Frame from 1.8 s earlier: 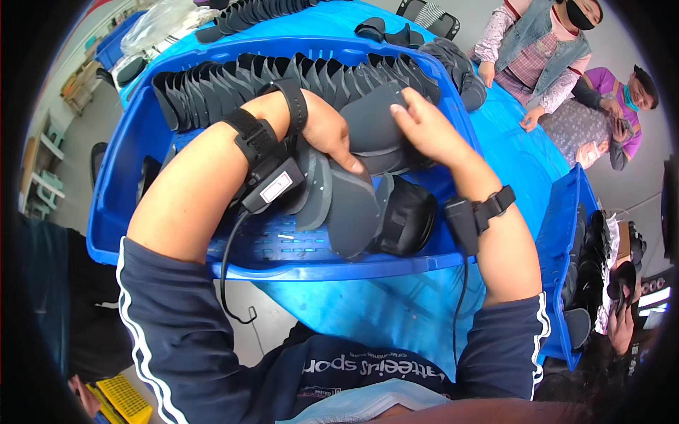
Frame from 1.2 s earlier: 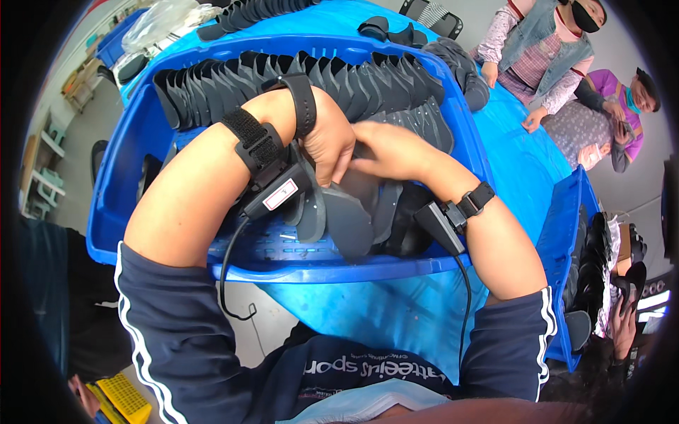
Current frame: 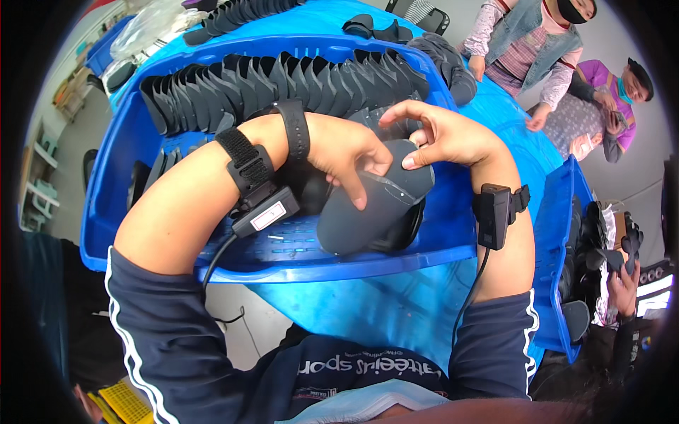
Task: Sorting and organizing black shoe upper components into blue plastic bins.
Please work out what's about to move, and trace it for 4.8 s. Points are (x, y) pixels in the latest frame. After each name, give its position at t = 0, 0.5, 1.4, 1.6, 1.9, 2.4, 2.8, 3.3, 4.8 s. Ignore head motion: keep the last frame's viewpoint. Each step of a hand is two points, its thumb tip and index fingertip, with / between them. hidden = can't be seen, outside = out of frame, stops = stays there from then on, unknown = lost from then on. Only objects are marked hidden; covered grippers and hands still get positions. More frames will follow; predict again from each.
black curved shoe upper piece: (363, 214) (361, 223) (351, 11) outside (415, 21) (339, 8) (369, 45) (349, 18) outside
black curved shoe upper piece: (408, 172) (397, 164) (407, 40) (445, 51) (411, 127) (404, 83) (404, 122) (381, 124) (393, 102)
left hand: (354, 204)/(363, 176) (345, 227)/(354, 220) (292, 24)/(310, 15) (305, 11)/(335, 0) (340, 13)/(344, 6) (271, 15)/(276, 8) (345, 40)/outside outside outside
right hand: (406, 168)/(380, 123) (402, 126)/(393, 114) (451, 66)/(436, 58) (456, 65)/(429, 50) (443, 114)/(408, 60) (461, 59)/(437, 53) (467, 107)/(453, 70) (423, 96)/(409, 80) (435, 63)/(413, 66)

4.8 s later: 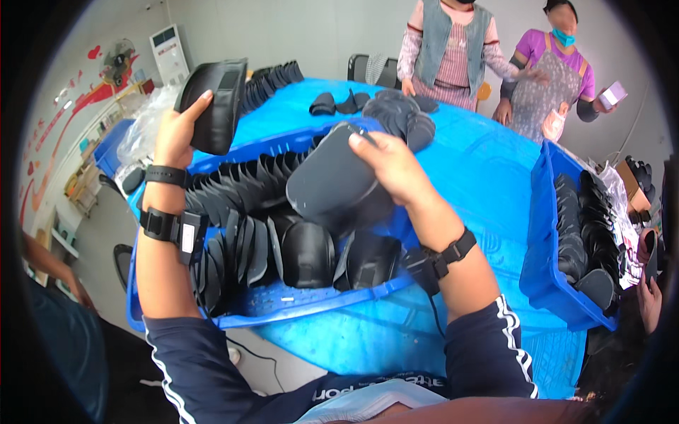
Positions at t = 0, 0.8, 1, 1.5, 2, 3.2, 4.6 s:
black curved shoe upper piece: (215, 106) (307, 142) (306, 155) (285, 175) (304, 174) (328, 204) (366, 189)
black curved shoe upper piece: (334, 177) (333, 192) (348, 190) (352, 178) (328, 210) hidden hidden
glossy black shoe upper piece: (309, 254) (309, 254) (309, 254) (309, 254) (309, 254) (281, 258) (285, 277)
left hand: (206, 92)/(209, 91) (277, 139)/(293, 127) (314, 182)/(326, 181) (269, 154)/(269, 144) (292, 159)/(287, 156) (266, 252)/(279, 234) (262, 242)/(262, 238)
right hand: (353, 136)/(342, 143) (359, 148)/(343, 155) (360, 144)/(337, 143) (373, 139)/(359, 140) (360, 143)/(341, 146) (326, 193)/(333, 164) (375, 255)/(358, 225)

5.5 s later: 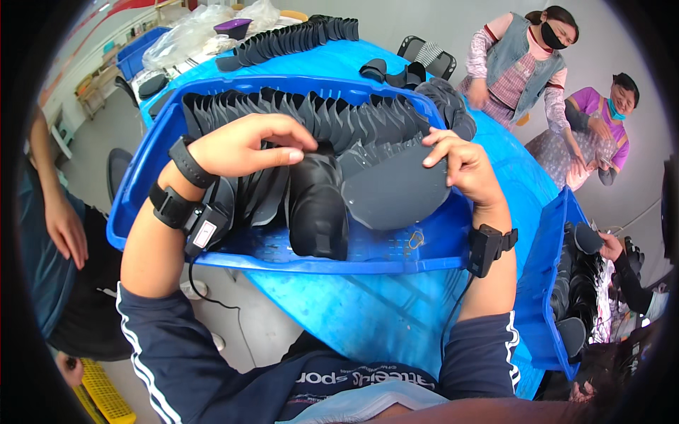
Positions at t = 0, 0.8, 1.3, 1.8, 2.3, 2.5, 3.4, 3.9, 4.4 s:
black rounded shoe upper piece: (395, 191) (352, 165) (348, 157) (296, 219) (311, 178) (307, 141) (301, 91) (335, 114) (373, 120)
black rounded shoe upper piece: hidden (391, 139) (384, 103) (453, 102) (417, 89) (411, 91) (395, 122) (412, 119) (428, 103)
left hand: (300, 151)/(314, 141) (321, 162)/(323, 134) (301, 152)/(299, 130) (245, 188)/(249, 163) (253, 153)/(253, 133) (260, 124)/(263, 111) (251, 61)/(261, 76) (280, 82)/(289, 92) (323, 95)/(329, 100)
right hand: (435, 175)/(449, 180) (393, 150)/(400, 113) (416, 131)/(420, 100) (485, 113)/(477, 108) (443, 129)/(458, 111) (438, 126)/(452, 108) (423, 123)/(430, 109) (410, 131)/(418, 108) (433, 121)/(411, 93)

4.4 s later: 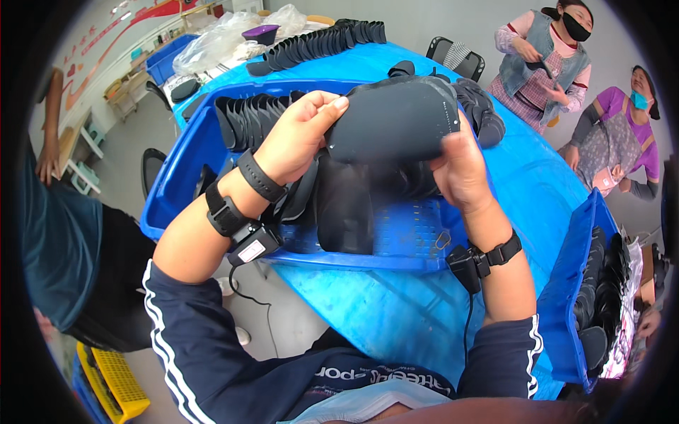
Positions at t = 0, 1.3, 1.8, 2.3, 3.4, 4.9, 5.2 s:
black rounded shoe upper piece: (393, 122) (416, 147) hidden hidden (421, 155) stops
black rounded shoe upper piece: (446, 104) (422, 167) hidden hidden hidden hidden hidden
dark grey shoe upper piece: hidden (309, 142) (364, 134) (386, 128) (448, 94) (420, 130) (419, 129)
left hand: (345, 100)/(352, 104) (311, 163)/(309, 120) (351, 161)/(370, 101) (335, 135)/(341, 90) (299, 157)/(299, 138) (298, 210)/(324, 160) (298, 205)/(327, 160)
right hand: (449, 121)/(429, 94) (443, 137)/(448, 122) (394, 139)/(382, 119) (425, 120)/(408, 117) (484, 103)/(477, 97) (450, 126)/(446, 125) (449, 127)/(445, 125)

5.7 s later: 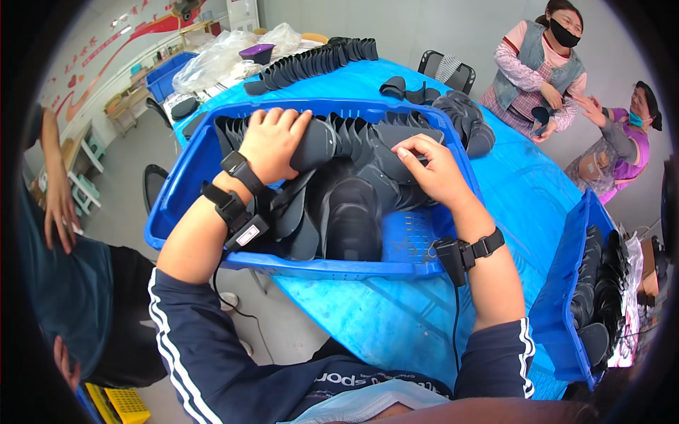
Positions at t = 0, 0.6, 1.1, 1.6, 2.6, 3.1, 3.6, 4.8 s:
dark grey shoe upper piece: (313, 145) (334, 136) (296, 114) (345, 158) (413, 139) stops
dark grey shoe upper piece: hidden hidden (322, 172) (308, 199) (401, 165) hidden hidden hidden
dark grey shoe upper piece: hidden hidden hidden hidden hidden (300, 129) (324, 127) hidden
left hand: (291, 163)/(310, 109) (326, 165)/(326, 99) (319, 127)/(299, 90) (346, 159)/(349, 118) (309, 178)/(303, 177) (300, 149)/(293, 112) (322, 159)/(318, 102) (318, 60)/(316, 106)
right hand: (402, 149)/(400, 147) (360, 174)/(355, 140) (360, 180)/(345, 166) (366, 150)/(355, 150) (440, 129)/(466, 114) (448, 121)/(464, 110) (409, 134)/(401, 125) outside/(532, 422)

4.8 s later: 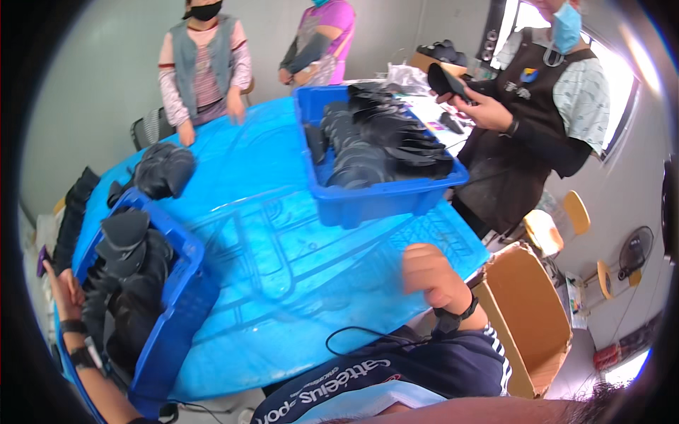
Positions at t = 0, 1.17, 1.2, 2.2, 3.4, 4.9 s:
left hand: (50, 255)/(72, 283) (110, 248)/(112, 290) (103, 240)/(112, 282) (81, 275)/(86, 288) (104, 305)/(105, 315) (330, 123)/(328, 126)
right hand: (430, 303)/(416, 287) (497, 242)/(472, 255) (497, 241)/(472, 253) (463, 238)/(444, 249) (406, 223)/(411, 222) (410, 169)/(417, 145)

